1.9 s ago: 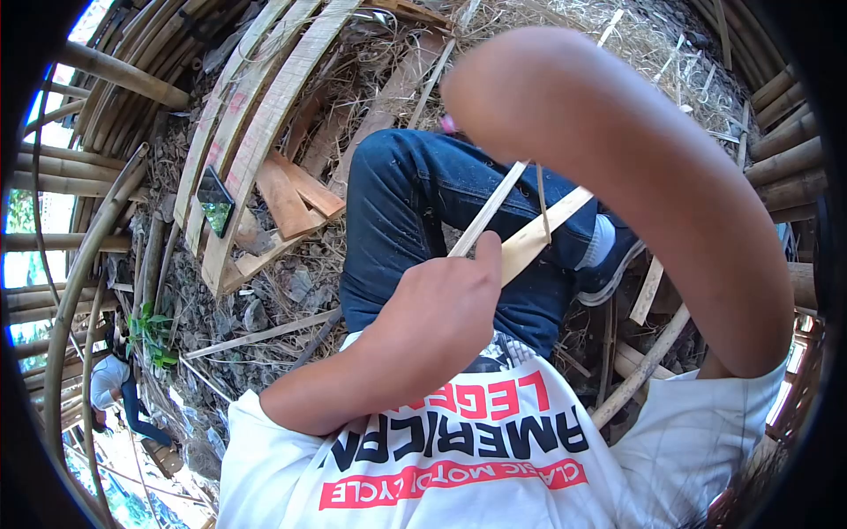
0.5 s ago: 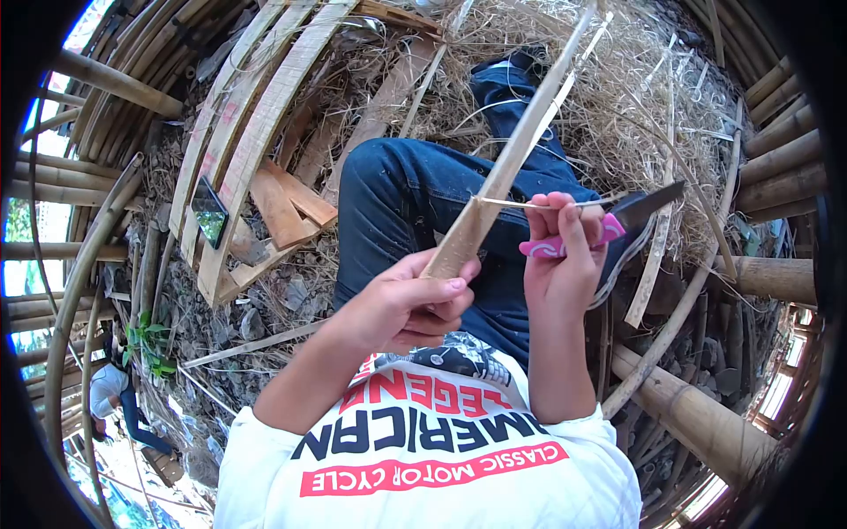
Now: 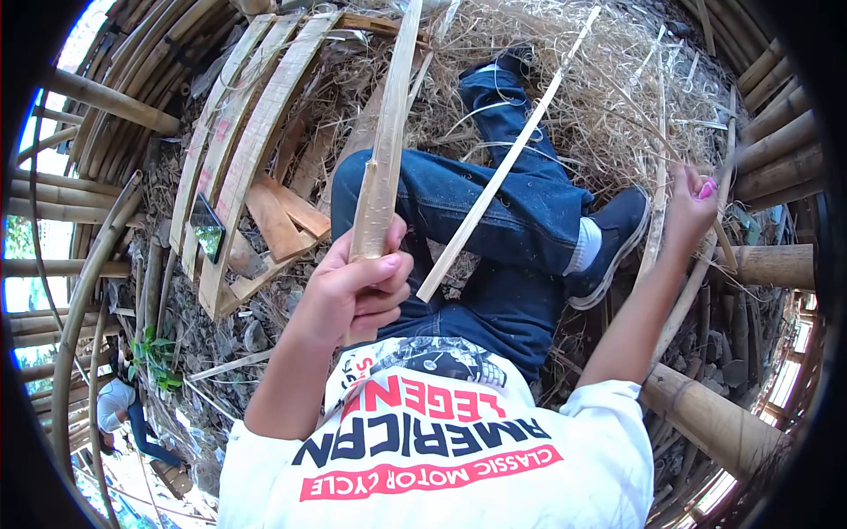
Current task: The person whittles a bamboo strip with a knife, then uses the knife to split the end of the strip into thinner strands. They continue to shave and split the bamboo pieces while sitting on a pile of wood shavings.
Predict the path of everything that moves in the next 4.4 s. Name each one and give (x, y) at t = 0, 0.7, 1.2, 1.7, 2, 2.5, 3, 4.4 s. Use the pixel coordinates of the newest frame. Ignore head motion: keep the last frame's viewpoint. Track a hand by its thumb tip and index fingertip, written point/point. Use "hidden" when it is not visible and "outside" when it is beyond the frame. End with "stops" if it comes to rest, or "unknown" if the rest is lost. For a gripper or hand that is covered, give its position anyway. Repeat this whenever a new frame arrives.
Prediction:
knife with pink handle: (715, 179) (458, 222) (453, 227) (512, 178) (468, 219) (497, 200) (508, 178) (517, 193)
whittled bamboo strip: (390, 126) (480, 161) (482, 168) (483, 177) (495, 182) (498, 166) (493, 177) (520, 197)
left hand: (398, 254)/(395, 241) (425, 293)/(417, 277) (416, 285)/(416, 258) (414, 289)/(410, 261) (419, 291)/(418, 263) (416, 291)/(415, 263) (413, 297)/(412, 268) (414, 325)/(418, 299)
right hand: (680, 172)/(681, 186) (455, 238)/(483, 241) (453, 241)/(488, 242) (495, 199)/(523, 210) (468, 232)/(497, 237) (492, 216)/(517, 216) (502, 199)/(524, 210) (511, 213)/(539, 219)

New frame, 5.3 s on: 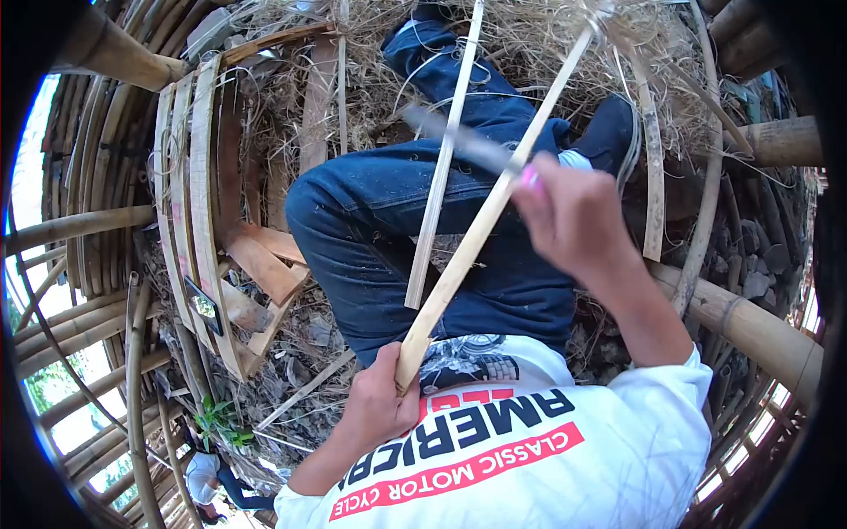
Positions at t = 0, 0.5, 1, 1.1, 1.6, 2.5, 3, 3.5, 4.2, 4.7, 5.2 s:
knife with pink handle: (503, 160) (520, 162) (494, 215) (517, 163) (541, 133) (453, 206) (465, 197) (454, 211) (465, 200) (475, 175) (472, 170)
whittled bamboo strip: (496, 201) (476, 194) (480, 193) (478, 197) (488, 212) (444, 235) (445, 240) (451, 246) (447, 262) (445, 263) (441, 268)
left hand: (413, 371)/(406, 348) (413, 374)/(404, 348) (416, 381)/(410, 355) (418, 382)/(411, 357) (421, 386)/(416, 365) (393, 376)/(390, 366) (402, 381)/(399, 373) (402, 386)/(402, 371) (400, 391)/(400, 378) (399, 395)/(399, 383) (396, 401)/(396, 388)
right hand: (499, 198)/(536, 199) (507, 208)/(545, 206) (506, 206)/(543, 199) (506, 198)/(543, 193) (523, 170)/(555, 170) (453, 216)/(478, 226) (462, 207)/(488, 214) (456, 222)/(485, 226) (468, 215)/(494, 218) (477, 191)/(502, 195) (474, 185)/(501, 191)

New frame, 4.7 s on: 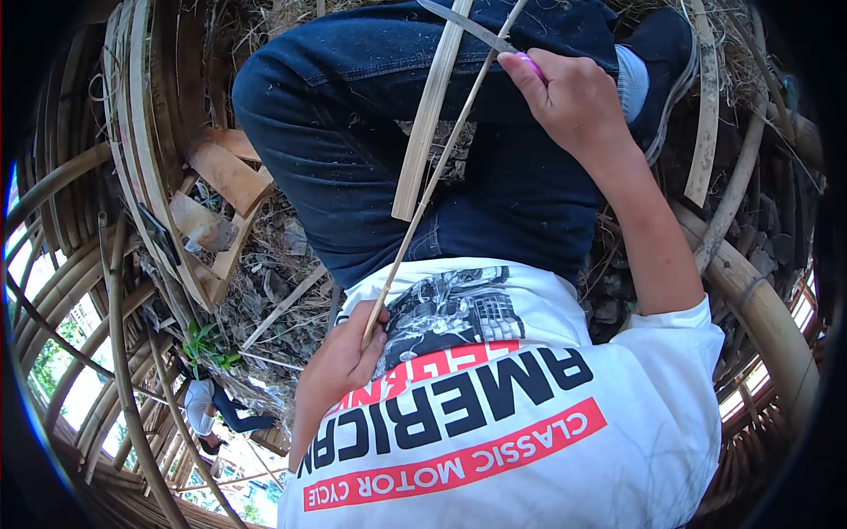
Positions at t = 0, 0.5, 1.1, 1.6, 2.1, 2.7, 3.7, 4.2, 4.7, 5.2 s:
knife with pink handle: (498, 44) (493, 38) (488, 44) (505, 33) (508, 32) (495, 28) (545, 80) (515, 62) (515, 68) (536, 53)
whittled bamboo strip: (445, 159) (440, 165) (433, 178) (423, 192) (421, 194) (417, 204) (444, 144) (454, 155) (456, 163) (458, 166)
left hand: (381, 330)/(381, 315) (377, 337)/(377, 320) (374, 341)/(374, 324) (368, 349)/(368, 331) (361, 365)/(362, 348) (354, 384)/(354, 364) (391, 362)/(414, 303) (422, 341)/(414, 301) stops
right hand: (500, 62)/(530, 77) (496, 55)/(529, 72) (491, 58)/(526, 71) (500, 48)/(533, 57) (497, 42)/(530, 53) (494, 47)/(533, 52) (556, 93)/(532, 116) (538, 63)/(539, 106) (534, 70)/(546, 121) (548, 64)/(550, 112)

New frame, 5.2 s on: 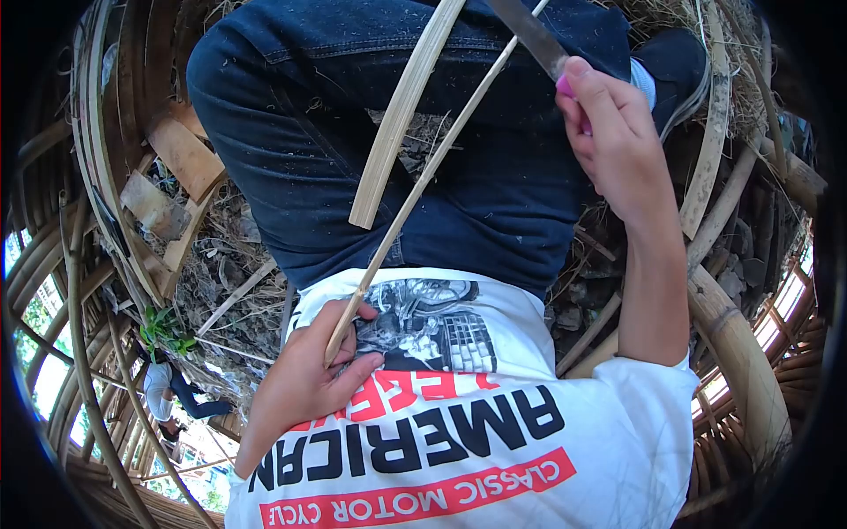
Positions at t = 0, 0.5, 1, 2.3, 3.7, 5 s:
knife with pink handle: (548, 53) (525, 73) (531, 76) (556, 82) (551, 85) (567, 109)
whittled bamboo strip: (431, 168) (431, 167) (433, 175) (451, 173) (442, 180) (460, 184)
right hand: (560, 67)/(551, 122) (564, 72)/(564, 127) (551, 81)/(556, 146) (589, 91)/(577, 141) (574, 87)/(593, 146) (590, 96)/(618, 162)

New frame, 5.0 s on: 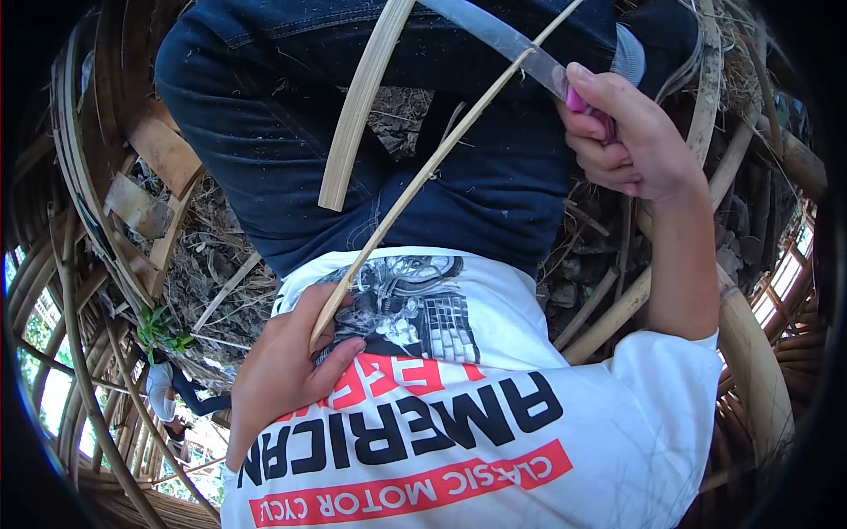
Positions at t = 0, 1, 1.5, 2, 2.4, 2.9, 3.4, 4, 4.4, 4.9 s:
knife with pink handle: (547, 71) (501, 90) (484, 106) (454, 145) (426, 182) (407, 225) (389, 232) (383, 226) (399, 216) (387, 241)
whittled bamboo strip: (437, 159) (427, 149) (431, 153) (429, 156) (444, 153) (441, 174) (428, 177) (412, 184) (390, 201) (400, 210)
left hand: (359, 340)/(343, 294) (363, 343)/(348, 296) (363, 346)/(352, 296) (362, 347)/(347, 299) (365, 346)/(350, 302) (367, 349)/(352, 300) (366, 350)/(350, 306) (366, 353)/(347, 307) (371, 362)/(354, 315) (369, 355)/(350, 317)
right hand: (571, 57)/(606, 128) (524, 86)/(554, 158) (511, 100)/(536, 183) (480, 131)/(519, 211) (454, 174)/(495, 239) (430, 218)/(469, 261) (413, 234)/(450, 281) (406, 218)/(447, 282) (411, 207)/(448, 272) (412, 244)/(451, 303)

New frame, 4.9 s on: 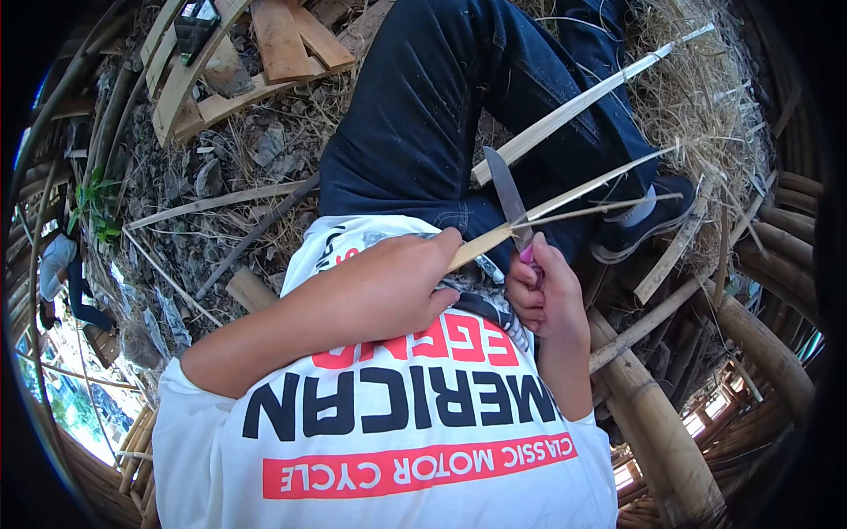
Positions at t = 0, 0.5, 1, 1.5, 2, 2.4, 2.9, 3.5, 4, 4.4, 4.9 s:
knife with pink handle: (517, 218) (523, 212) (528, 188) (524, 200) (531, 195) (523, 195) (611, 213) (658, 279) (653, 296) (728, 196) (498, 55)
whittled bamboo strip: (559, 201) (545, 192) (552, 170) (558, 168) (556, 165) (548, 167) (553, 155) (570, 147) (620, 178) (622, 190) (676, 160)
left hand: (455, 295)/(442, 261) (457, 304)/(451, 271) (486, 310)/(485, 273) (482, 308)/(478, 270) (475, 302)/(472, 257) (482, 315)/(479, 269) (486, 295)/(474, 247) (503, 282)/(491, 239) (552, 330)/(554, 280) (515, 298)/(509, 249) (494, 266)/(510, 233)
right hand: (539, 226)/(533, 278) (537, 211)/(523, 262) (545, 198)/(526, 247) (540, 203)/(529, 252) (550, 199)/(537, 246) (532, 194)/(523, 244) (612, 227)/(583, 256) (591, 262)/(593, 251) (625, 278)/(619, 253) (672, 184)/(676, 180) (523, 125)/(535, 110)

